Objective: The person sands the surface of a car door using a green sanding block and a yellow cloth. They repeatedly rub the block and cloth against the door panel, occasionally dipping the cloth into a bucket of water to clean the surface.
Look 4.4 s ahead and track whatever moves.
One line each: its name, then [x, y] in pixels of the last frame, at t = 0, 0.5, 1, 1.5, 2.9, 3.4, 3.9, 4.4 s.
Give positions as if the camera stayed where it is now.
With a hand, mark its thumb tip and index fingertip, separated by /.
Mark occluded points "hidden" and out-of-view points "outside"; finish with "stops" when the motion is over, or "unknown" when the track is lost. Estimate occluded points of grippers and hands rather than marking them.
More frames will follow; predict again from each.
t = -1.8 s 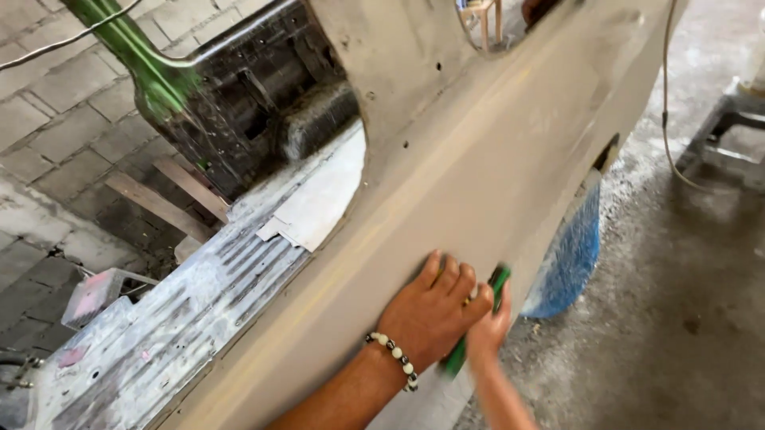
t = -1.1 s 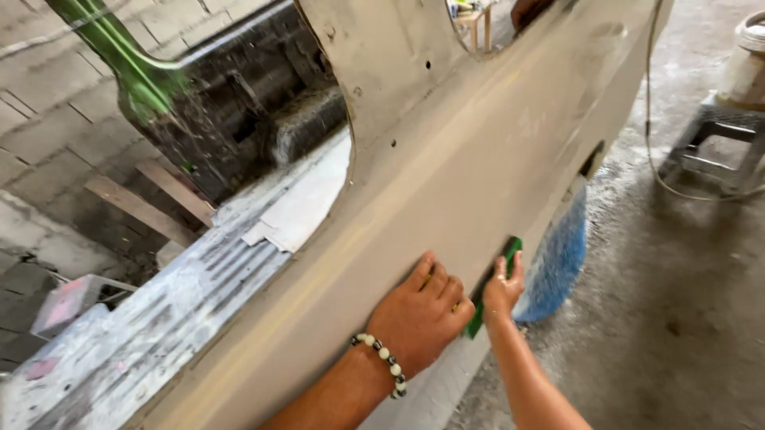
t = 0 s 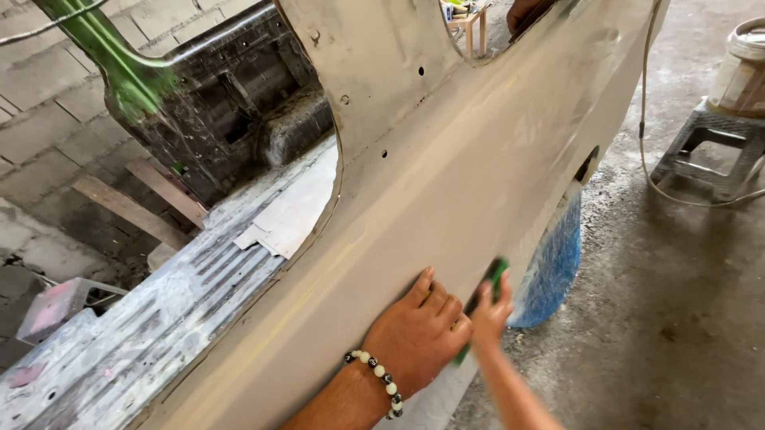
green sanding block with sandpaper: [482, 305] [492, 293] [463, 336] [425, 382] [433, 401] outside [432, 406] [428, 403]
left hand: [447, 338]/[450, 319] [446, 339]/[450, 321] [449, 342]/[457, 321] [444, 346]/[450, 326] [411, 409]/[412, 389] [417, 405]/[416, 393] [416, 409]/[417, 394] [420, 403]/[418, 391]
right hand: [486, 285]/[502, 271] [492, 280]/[508, 267] [467, 315]/[485, 299] [449, 341]/[469, 323] [436, 372]/[458, 357] [424, 399]/[444, 382] [434, 377]/[452, 362] [431, 380]/[451, 366]

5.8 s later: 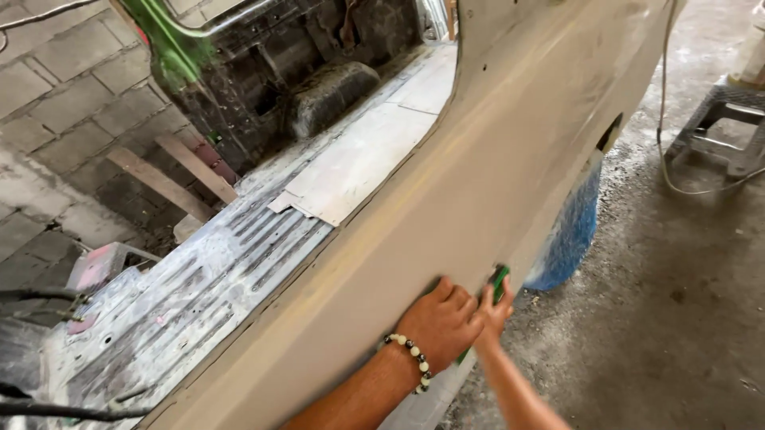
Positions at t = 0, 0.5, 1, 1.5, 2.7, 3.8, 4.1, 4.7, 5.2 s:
green sanding block with sandpaper: [489, 299] [510, 256] [520, 260] [588, 280] [546, 281] [546, 206] [533, 206] [546, 195] [545, 191]
yellow cloth: hidden hidden hidden [519, 273] [533, 315] hidden hidden hidden [555, 198]
left hand: [464, 332]/[467, 313] [487, 298]/[484, 286] [504, 276]/[505, 263] [525, 285]/[517, 224] [542, 316]/[536, 294] [543, 210]/[539, 208] [545, 206]/[544, 202] [532, 219]/[532, 206] [551, 200]/[558, 193]
right hand: [483, 295]/[499, 285] [503, 256]/[519, 245] [516, 257]/[531, 247] [599, 262]/[597, 235] [542, 273]/[552, 252] [538, 206]/[548, 202] [526, 213]/[546, 200] [554, 172]/[568, 168] [541, 195]/[554, 183]

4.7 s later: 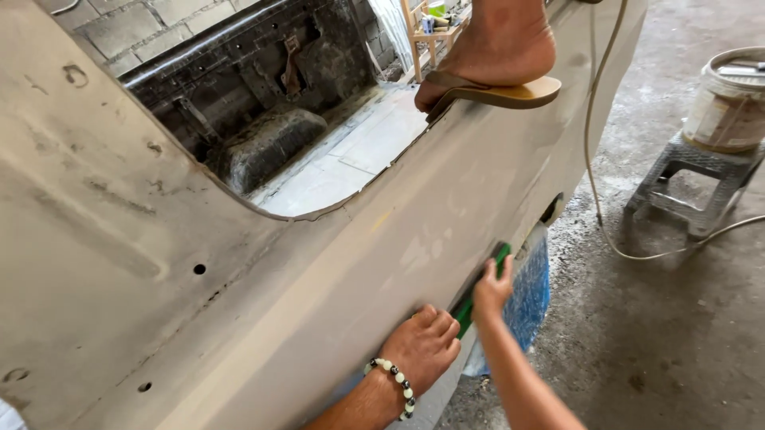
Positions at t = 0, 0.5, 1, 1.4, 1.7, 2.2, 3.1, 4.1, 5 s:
green sanding block with sandpaper: [479, 290] [475, 291] [472, 287] [452, 312] [512, 228] [529, 215] [530, 200] [523, 201] [523, 206]
left hand: [438, 361]/[440, 341] [454, 347]/[465, 336] [443, 349]/[440, 340] [466, 312]/[464, 301] [497, 256]/[492, 251] [522, 215]/[518, 212] [522, 211]/[518, 209] [520, 213]/[520, 206] [520, 211]/[519, 200]
right hand: [487, 266]/[505, 257] [469, 300]/[487, 280] [469, 282]/[489, 267] [452, 302]/[480, 282] [515, 209]/[532, 203] [530, 193]/[545, 189] [530, 190]/[543, 184] [523, 194]/[539, 183] [511, 206]/[532, 194]

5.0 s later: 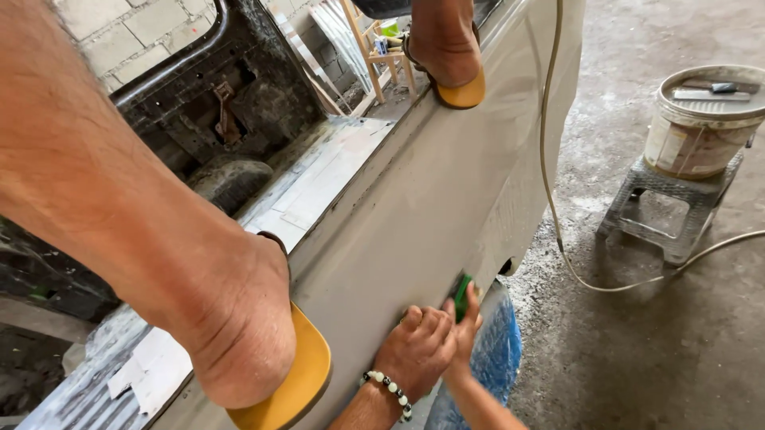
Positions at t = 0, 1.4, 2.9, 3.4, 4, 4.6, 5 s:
green sanding block with sandpaper: [459, 301] [475, 367] [492, 363] [485, 414] [522, 368] [468, 360] [475, 287]
yellow cloth: hidden [453, 377] [445, 409] outside [463, 358] [444, 380] [440, 377]
left hand: [440, 344]/[439, 326] [461, 344]/[453, 336] [457, 391]/[457, 351] [454, 414]/[465, 393] [447, 324]/[452, 288] [447, 368]/[440, 347] [439, 376]/[447, 349]
right hand: [445, 303]/[470, 284] [473, 344]/[476, 306] [495, 405]/[526, 339] outside/[461, 401] [516, 408]/[522, 334] [463, 344]/[478, 317] [470, 278]/[492, 266]

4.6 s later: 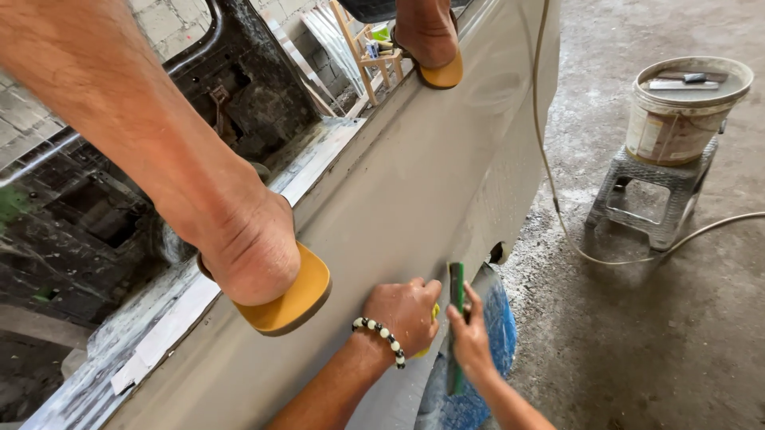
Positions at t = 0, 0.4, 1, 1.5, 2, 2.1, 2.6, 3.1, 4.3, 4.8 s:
green sanding block with sandpaper: [455, 325] [462, 264] [437, 287] [449, 264] [452, 259] [466, 255] [454, 272] [428, 328] [398, 390] [392, 374]
yellow cloth: [429, 328] [426, 327] [430, 326] [429, 309] [430, 331] [439, 328] [386, 310] [337, 353] [389, 390] [386, 392]
left hand: [431, 318]/[425, 300] [425, 326]/[432, 302] [427, 316]/[432, 299] [427, 317]/[427, 311] [430, 308]/[429, 304] [435, 305]/[439, 292] [425, 328]/[432, 310] [387, 362]/[388, 337] [390, 389]/[388, 356] [388, 382]/[388, 351]
right hand: [450, 310]/[464, 287] [457, 254]/[478, 244] [431, 298]/[456, 276] [442, 262]/[463, 245] [449, 258]/[471, 242] [461, 237]/[479, 224] [452, 263]/[474, 251] [427, 310]/[452, 293] [393, 382]/[418, 343] [386, 380]/[408, 344]

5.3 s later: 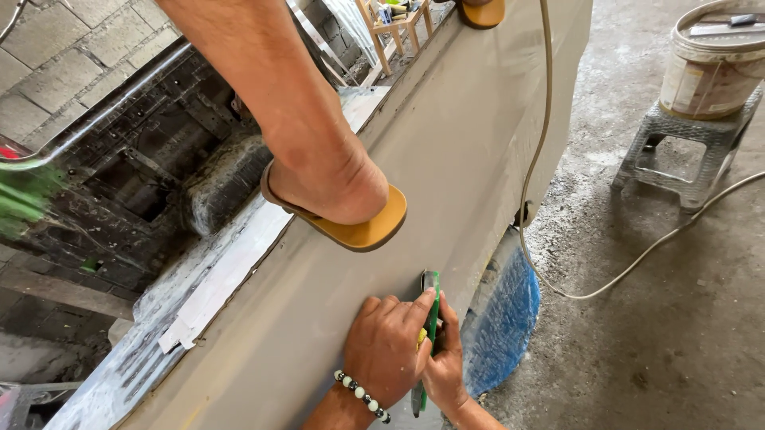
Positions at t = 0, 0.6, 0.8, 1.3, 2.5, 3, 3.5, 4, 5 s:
green sanding block with sandpaper: [427, 334] [461, 296] [455, 301] [446, 322] [608, 250] [637, 160] [630, 135] [645, 91] [738, 70]
yellow cloth: [422, 337] hidden hidden hidden [577, 249] [608, 163] [602, 140] [619, 102] [689, 66]
left hand: [426, 339]/[429, 290] [432, 335]/[434, 314] [432, 334]/[435, 314] [427, 347]/[425, 327] [588, 226]/[565, 196] [618, 145]/[590, 126] [602, 122]/[577, 103] [613, 80]/[585, 71] [691, 70]/[688, 64]
right hand: [412, 339]/[438, 297] [460, 267]/[483, 251] [453, 278]/[475, 262] [444, 290]/[469, 271] [604, 217]/[587, 199] [628, 135]/[612, 126] [616, 110]/[596, 107] [630, 73]/[607, 70] [703, 82]/[687, 74]

